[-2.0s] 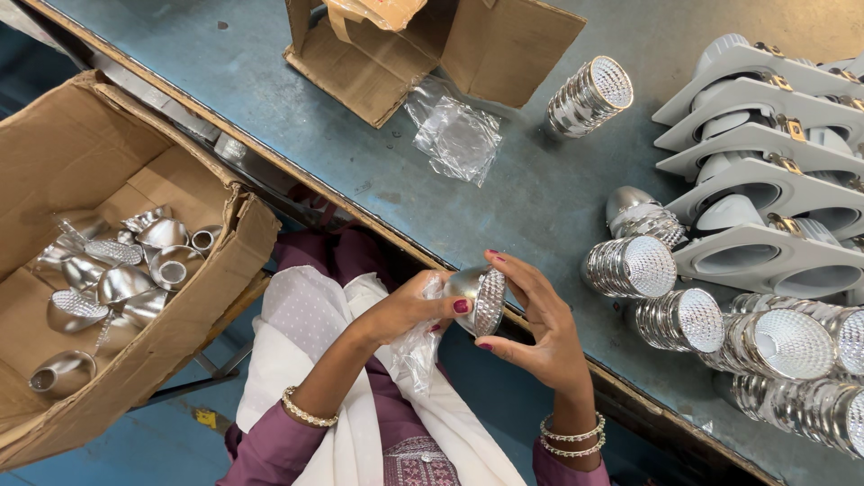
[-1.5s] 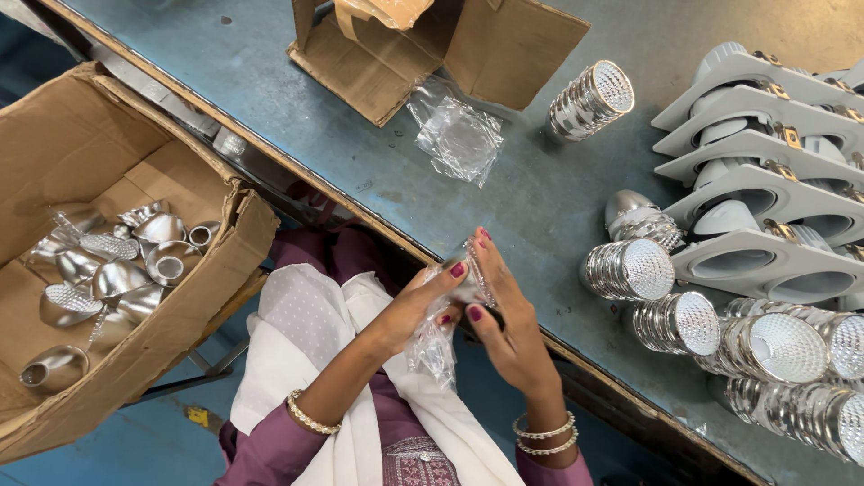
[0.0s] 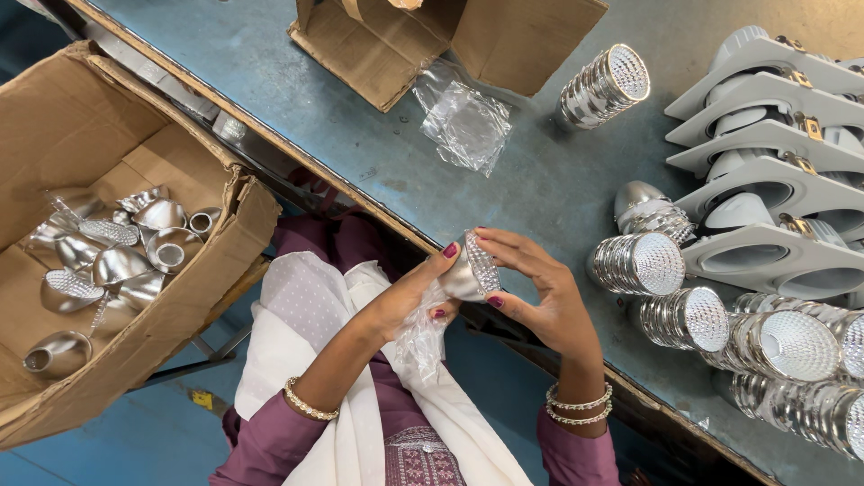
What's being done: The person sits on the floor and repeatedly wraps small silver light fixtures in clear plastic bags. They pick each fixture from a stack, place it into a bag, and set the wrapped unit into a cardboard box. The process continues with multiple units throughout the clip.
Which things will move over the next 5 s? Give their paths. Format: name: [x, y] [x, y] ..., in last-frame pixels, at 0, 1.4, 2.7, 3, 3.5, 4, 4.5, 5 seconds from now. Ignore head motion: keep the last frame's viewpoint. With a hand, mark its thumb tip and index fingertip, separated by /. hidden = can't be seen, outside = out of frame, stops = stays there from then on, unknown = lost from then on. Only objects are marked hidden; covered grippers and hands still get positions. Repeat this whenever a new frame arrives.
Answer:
silver reflector cup: [468, 269] [451, 270] [453, 300] [451, 303] [452, 302] [450, 299] [448, 284] [453, 283]
bunch of crumpled clear plastic bags: [421, 337] [428, 340] [400, 339] [398, 340] [403, 340] stops
left hand: [445, 244]/[471, 273] [431, 235]/[464, 264] [455, 278]/[480, 287] [457, 278]/[480, 297] [464, 281]/[479, 309] [457, 276]/[475, 300] [446, 256]/[460, 278] [450, 259]/[448, 277]
right hand: [486, 300]/[481, 242] [440, 301]/[452, 245] [469, 340]/[452, 262] [474, 339]/[452, 265] [479, 336]/[455, 262] [472, 332]/[451, 256] [451, 313]/[449, 238] [434, 302]/[451, 245]

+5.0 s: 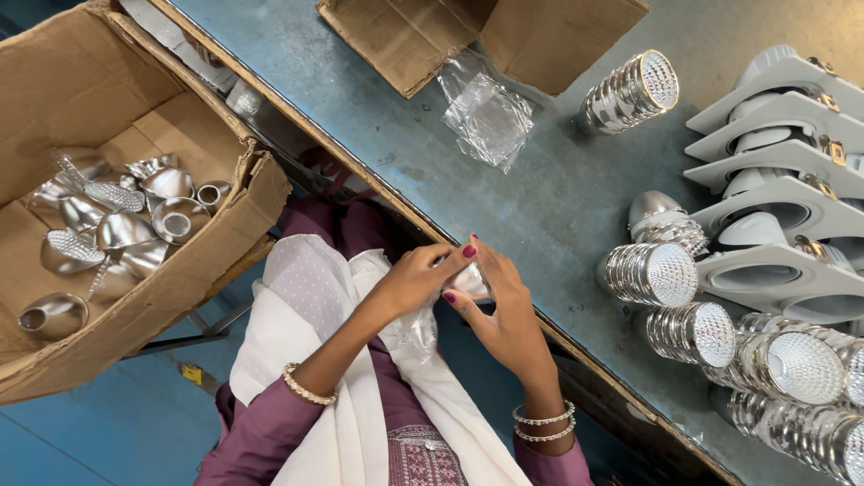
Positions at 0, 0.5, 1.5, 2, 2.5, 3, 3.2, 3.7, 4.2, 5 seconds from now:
silver reflector cup: [468, 278] [461, 275] [447, 268] [176, 161] hidden hidden hidden hidden hidden hidden
bunch of crumpled clear plastic bags: [417, 329] [418, 331] [402, 328] [214, 244] [113, 277] [396, 272] [445, 300] [473, 310] [456, 290] [470, 314]
clear round lens: hidden hidden hidden hidden [491, 111] [463, 233] [478, 262] [497, 280] [498, 284] [498, 292]
left hand: [468, 254]/[462, 272] [446, 234]/[464, 275] [424, 221]/[460, 278] [160, 150]/[197, 171] [92, 191]/[62, 239] [425, 220]/[437, 212] [481, 245]/[472, 259] [494, 248]/[482, 270] [461, 219]/[455, 256] [497, 258]/[477, 282]
right hand: [449, 296]/[471, 239] [445, 304]/[458, 241] [456, 286]/[455, 251] [514, 184]/[517, 167] [503, 129]/[524, 130] [502, 222]/[502, 214] [512, 244]/[503, 255] [520, 268]/[513, 216] [582, 278]/[533, 278] [522, 284]/[535, 233]

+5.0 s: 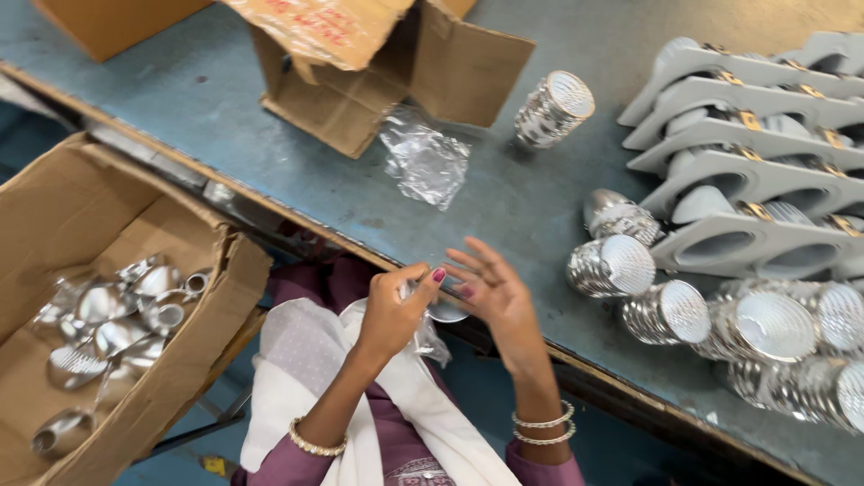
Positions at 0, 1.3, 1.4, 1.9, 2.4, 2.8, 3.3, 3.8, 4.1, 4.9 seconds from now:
silver reflector cup: [625, 265] [627, 256] [631, 255] [479, 307] [449, 315] [452, 311] [444, 305] [414, 272] [409, 279] [415, 296]
bunch of crumpled clear plastic bags: [427, 329] [403, 332] [402, 333] [426, 360] [396, 361] [402, 360] [407, 364] [414, 353] [412, 357] [388, 376]
left hand: [439, 273]/[429, 299] [424, 278]/[420, 297] [423, 279]/[420, 298] [454, 311]/[477, 273] [438, 328]/[463, 284] [442, 327]/[464, 279] [442, 335]/[451, 260] [409, 272]/[421, 245] [402, 268]/[423, 240] [398, 258]/[430, 310]
right hand: [465, 292]/[472, 244] [608, 273]/[648, 221] [612, 272]/[651, 219] [480, 354]/[492, 264] [453, 364]/[463, 271] [453, 362]/[467, 271] [447, 356]/[455, 261] [413, 305]/[421, 253] [410, 302]/[416, 262] [436, 314]/[422, 286]

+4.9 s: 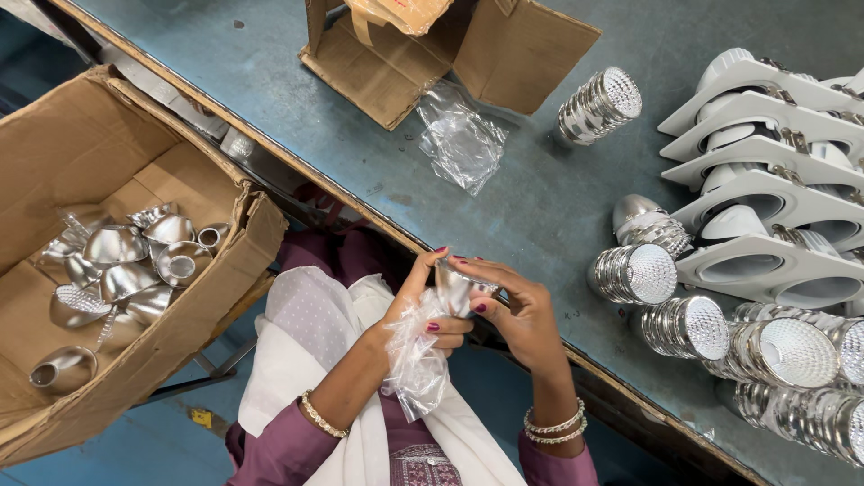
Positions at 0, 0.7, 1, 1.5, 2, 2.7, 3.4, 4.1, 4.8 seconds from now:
silver reflector cup: [459, 285] [85, 223] [88, 257] [94, 340] stops
bunch of crumpled clear plastic bags: [416, 360] [109, 313] [110, 333] [260, 280] [419, 312] [399, 323] [401, 328] [406, 327] [377, 288]
clear round lens: hidden hidden hidden [478, 147] [477, 211] [452, 265] [459, 283] [456, 281] [508, 284]
small clear plastic bag: hidden hidden hidden [476, 145] [478, 209] [452, 265] [455, 289] [453, 285] [386, 281]
left hand: [437, 242]/[467, 300] [98, 232]/[101, 255] [84, 250]/[88, 254] [255, 206]/[265, 203] [449, 257]/[453, 244] [435, 279]/[428, 285] [440, 290]/[421, 301] [438, 283]/[422, 292] [374, 259]/[365, 256]
right hand: [476, 305]/[462, 274] [625, 273]/[679, 244] [558, 242]/[581, 217] [468, 162]/[489, 142] [489, 235]/[485, 222] [492, 267]/[490, 257] [488, 270]/[501, 269] [489, 277]/[487, 271] [530, 270]/[522, 272]

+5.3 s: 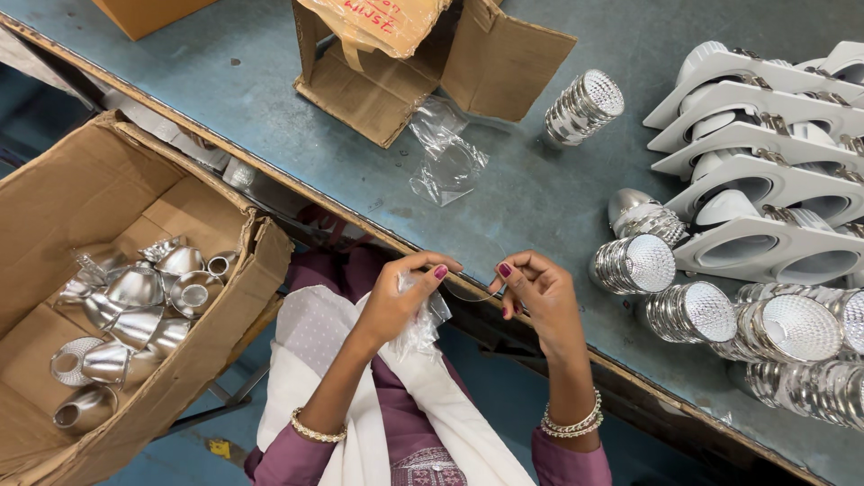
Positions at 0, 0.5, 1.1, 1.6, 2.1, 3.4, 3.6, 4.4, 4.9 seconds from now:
silver reflector cup: [648, 263] [648, 263] [648, 263] [652, 260] [657, 256] [463, 290] [465, 289] [463, 299] [445, 281]
bunch of crumpled clear plastic bags: [421, 321] [433, 320] [442, 333] [419, 322] [413, 324] [416, 359] [417, 360] [398, 352] [411, 355]
clear round lens: [470, 286] [468, 299] [479, 314] hidden hidden hidden hidden hidden hidden
left hand: [442, 271]/[456, 273] [443, 272]/[441, 285] [450, 272]/[453, 295] [444, 270]/[440, 287] [442, 273]/[442, 277] [453, 283]/[470, 283] [454, 285]/[474, 277] [444, 303]/[458, 268] [427, 264]/[446, 290]
right hand: [505, 268]/[498, 273] [484, 279]/[472, 244] [504, 329]/[480, 240] [631, 283]/[676, 226] [633, 281]/[673, 226] [453, 336]/[483, 246] [454, 336]/[484, 247] [467, 339]/[471, 257] [429, 316]/[436, 257]

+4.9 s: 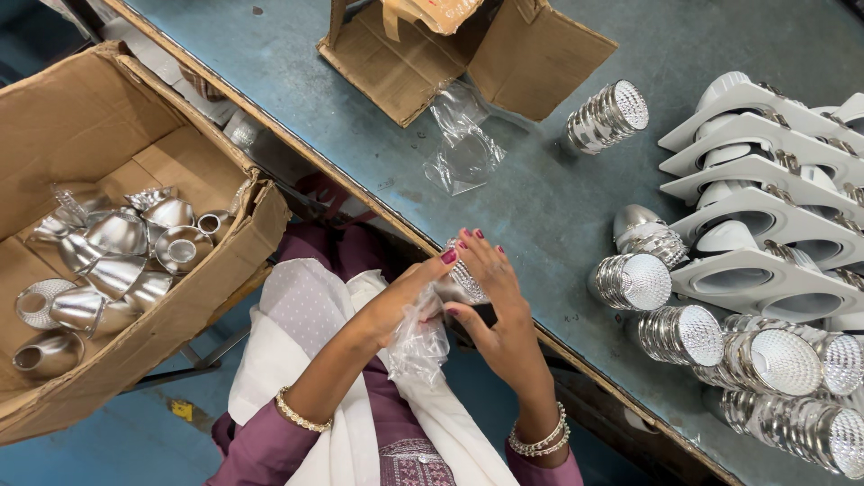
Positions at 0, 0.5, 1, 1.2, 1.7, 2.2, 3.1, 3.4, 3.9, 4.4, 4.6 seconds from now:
silver reflector cup: [463, 274] [457, 274] [449, 277] [442, 275] [97, 203] hidden hidden hidden hidden hidden hidden
bunch of crumpled clear plastic bags: [417, 344] [419, 349] [404, 353] [407, 354] [155, 271] [169, 270] [169, 198] [300, 230] hidden hidden hidden
left hand: [446, 254]/[460, 283] [448, 258]/[462, 287] [425, 234]/[460, 296] [425, 230]/[461, 294] [147, 193]/[122, 228] [201, 235]/[164, 250] [113, 140]/[148, 138] [238, 187]/[258, 201] [339, 233]/[375, 225] [319, 228]/[346, 217] [315, 241]/[338, 226]
right hand: [444, 307]/[460, 249] [447, 301]/[464, 262] [464, 298]/[457, 262] [462, 290]/[460, 264] [526, 255]/[525, 246] [491, 245]/[490, 228] [465, 251]/[468, 230] [334, 290]/[373, 213] [339, 249]/[335, 252] [317, 220]/[318, 183] [317, 210]/[338, 170]

